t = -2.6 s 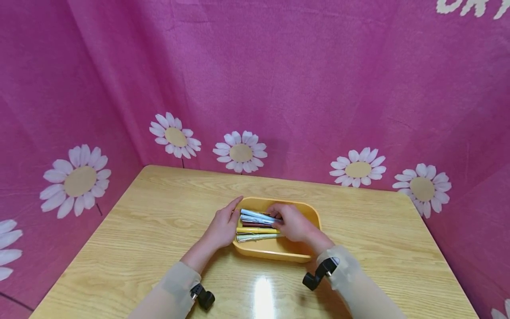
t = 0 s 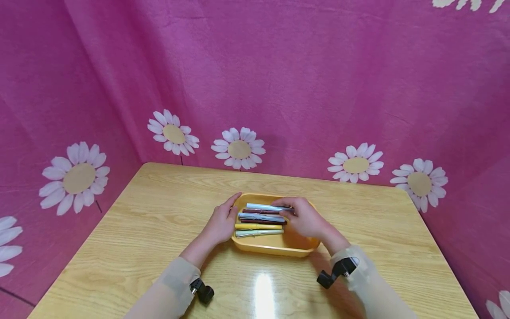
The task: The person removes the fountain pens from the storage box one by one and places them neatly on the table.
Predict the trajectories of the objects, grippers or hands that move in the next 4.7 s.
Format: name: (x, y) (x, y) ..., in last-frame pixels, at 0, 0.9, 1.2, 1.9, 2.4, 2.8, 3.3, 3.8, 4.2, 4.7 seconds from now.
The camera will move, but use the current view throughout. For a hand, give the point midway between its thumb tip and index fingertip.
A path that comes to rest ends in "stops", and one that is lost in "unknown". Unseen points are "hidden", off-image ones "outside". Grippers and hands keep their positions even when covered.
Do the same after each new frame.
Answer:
light blue fountain pen: (270, 207) (286, 209) (293, 210) (312, 212) (330, 212) (344, 213) (353, 213) (354, 219) (353, 223) (352, 223)
right hand: (278, 208) (292, 209) (299, 211) (315, 212) (331, 212) (342, 213) (351, 213) (355, 217) (353, 220) (351, 220)

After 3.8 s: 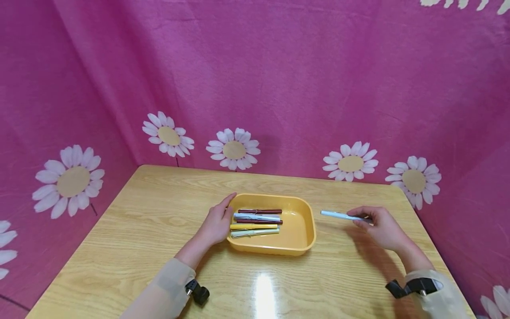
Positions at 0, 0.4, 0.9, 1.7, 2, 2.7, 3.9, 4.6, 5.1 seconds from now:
right hand: (350, 216) (348, 219) (347, 219) (346, 220) (346, 219) (337, 211) (305, 200) (288, 201) (277, 201)

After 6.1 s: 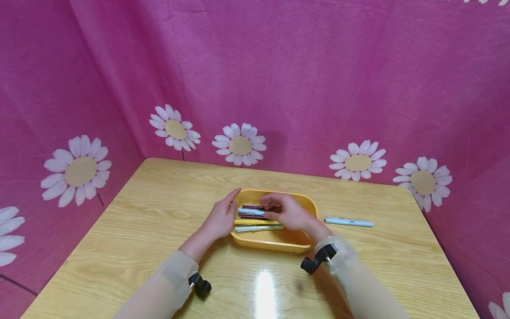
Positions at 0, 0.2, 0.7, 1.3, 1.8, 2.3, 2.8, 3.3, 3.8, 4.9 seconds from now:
light blue fountain pen: (260, 213) (260, 213) (261, 213) (264, 208) (266, 208) (271, 210) (277, 211) (286, 210) (299, 211) (328, 212)
right hand: (265, 206) (263, 208) (261, 210) (269, 207) (269, 207) (273, 210) (279, 211) (287, 210) (299, 212) (327, 212)

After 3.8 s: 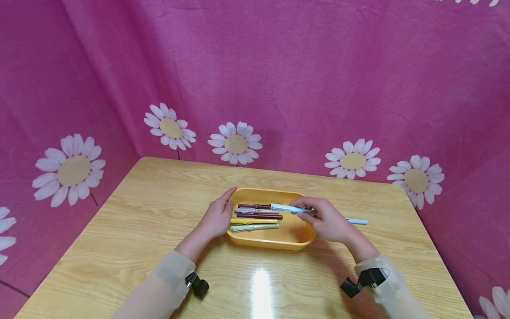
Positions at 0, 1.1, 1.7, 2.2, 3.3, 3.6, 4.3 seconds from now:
light blue fountain pen: (295, 209) (324, 209) (339, 214) (347, 219) (344, 228) stops
right hand: (294, 210) (322, 210) (334, 213) (344, 218) (343, 226) stops

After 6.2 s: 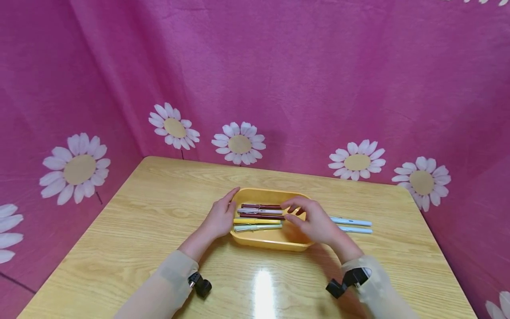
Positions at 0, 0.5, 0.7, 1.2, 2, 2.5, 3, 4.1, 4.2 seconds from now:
yellow fountain pen: (257, 222) (257, 222) (257, 222) (257, 222) (256, 221) (258, 217) (263, 214) (283, 219) (286, 219)
right hand: (285, 210) (275, 210) (272, 210) (264, 213) (259, 218) (262, 214) (266, 212) (284, 218) (286, 219)

